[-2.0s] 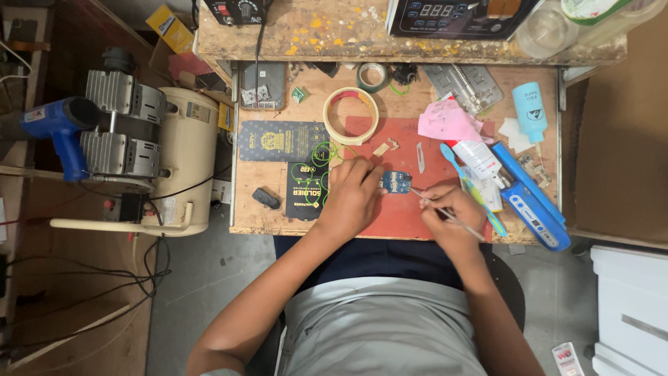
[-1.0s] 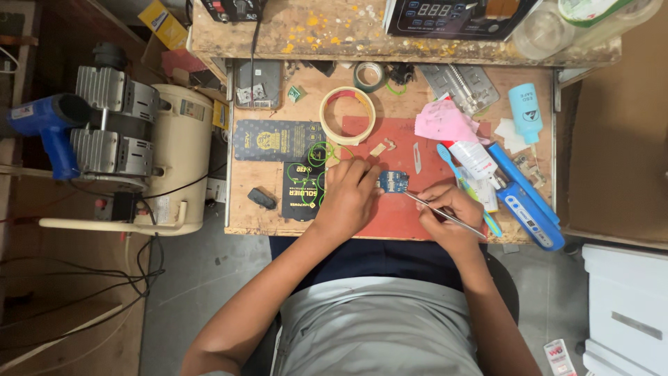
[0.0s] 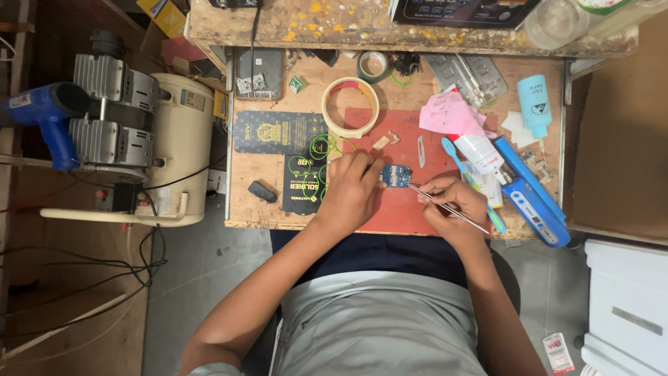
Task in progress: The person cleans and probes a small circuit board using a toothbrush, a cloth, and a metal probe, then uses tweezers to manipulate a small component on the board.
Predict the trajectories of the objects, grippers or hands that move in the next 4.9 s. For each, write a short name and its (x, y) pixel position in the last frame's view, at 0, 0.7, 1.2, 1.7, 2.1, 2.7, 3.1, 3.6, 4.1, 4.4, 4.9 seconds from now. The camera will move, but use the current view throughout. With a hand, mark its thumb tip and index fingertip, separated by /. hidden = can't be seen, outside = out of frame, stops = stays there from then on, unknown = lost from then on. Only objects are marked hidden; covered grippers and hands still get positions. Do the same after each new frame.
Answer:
metal tweezers: (450, 209) (444, 211) (445, 207) (450, 198) (447, 205) (445, 204) (446, 208) (447, 203) (542, 151) (528, 146) (506, 139)
right hand: (427, 200)/(438, 201) (424, 200)/(435, 204) (427, 200)/(440, 200) (431, 194)/(441, 194) (430, 193)/(439, 195) (427, 199)/(437, 195) (426, 197)/(436, 196) (429, 196)/(448, 182) (497, 158)/(506, 165) (491, 141)/(508, 156) (521, 149)/(524, 153)

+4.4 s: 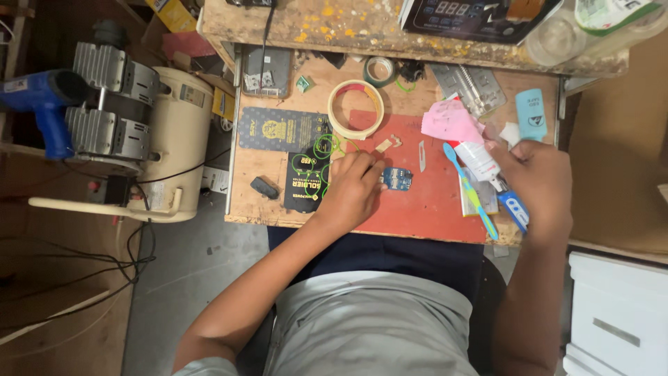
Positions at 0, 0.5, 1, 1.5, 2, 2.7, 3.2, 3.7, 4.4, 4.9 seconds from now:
metal tweezers: (532, 154) (510, 147) (490, 139) stops
clear spray bottle with green and white label: (612, 14) (612, 14) (612, 14) (606, 21) (485, 220) (447, 260) (454, 247) (624, 38) outside (624, 2)
right hand: (492, 149)/(507, 165) (520, 158)/(523, 162) (611, 75)/(634, 60) (592, 56)/(653, 4) (476, 221)/(530, 142) (419, 235)/(435, 173) (440, 228)/(468, 166) (646, 60)/outside (607, 17)/outside (464, 129)/(485, 106)

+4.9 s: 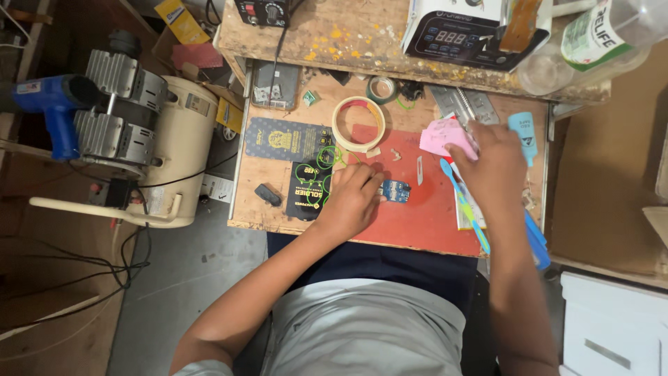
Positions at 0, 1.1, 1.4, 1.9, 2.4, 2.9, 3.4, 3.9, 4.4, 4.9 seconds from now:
pink cloth: (446, 138) (404, 198) (403, 196) (404, 190) (390, 188) (404, 193) (409, 192) (407, 185) (410, 189) (416, 188)
right hand: (456, 146)/(475, 126) (412, 215)/(402, 202) (415, 203)/(407, 195) (403, 199)/(401, 191) (395, 188)/(394, 179) (395, 208)/(392, 197) (406, 202)/(400, 194) (405, 207)/(399, 194) (408, 210)/(400, 196) (415, 213)/(403, 194)

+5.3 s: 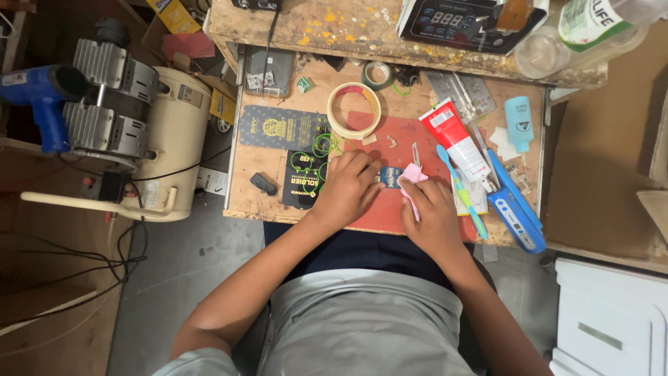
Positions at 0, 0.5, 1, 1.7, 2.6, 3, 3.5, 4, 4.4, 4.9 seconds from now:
pink cloth: (412, 179) (417, 177) (409, 183) (411, 179) (406, 182) (399, 179) (401, 178) (399, 178) (395, 189) (409, 131)
right hand: (406, 200)/(401, 180) (407, 197)/(405, 178) (405, 198)/(400, 184) (404, 196)/(400, 181) (401, 187)/(401, 175) (399, 190)/(395, 179) (401, 191)/(397, 179) (398, 191)/(392, 180) (400, 200)/(394, 189) (446, 163)/(448, 155)

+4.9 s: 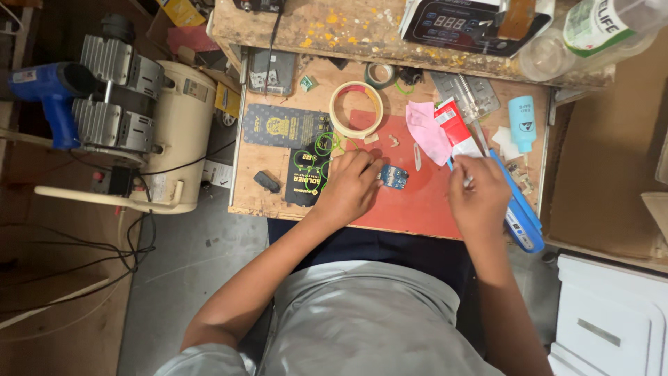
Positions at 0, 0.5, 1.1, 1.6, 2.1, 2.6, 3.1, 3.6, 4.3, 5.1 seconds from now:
blue and green toothbrush: (452, 167) (461, 188) (422, 210) (423, 211) (421, 207) (424, 208) (418, 205) (442, 195) (417, 212) (422, 219)
left hand: (379, 185)/(386, 161) (379, 184)/(385, 159) (383, 191)/(386, 162) (383, 189)/(388, 175) stops
right hand: (452, 164)/(454, 155) (456, 188)/(466, 181) (418, 225)/(421, 195) (414, 224)/(415, 196) (414, 223)/(416, 196) (419, 220)/(421, 192) (413, 224)/(415, 195) (434, 204)/(438, 177) (419, 228)/(417, 202) (423, 234)/(413, 207)

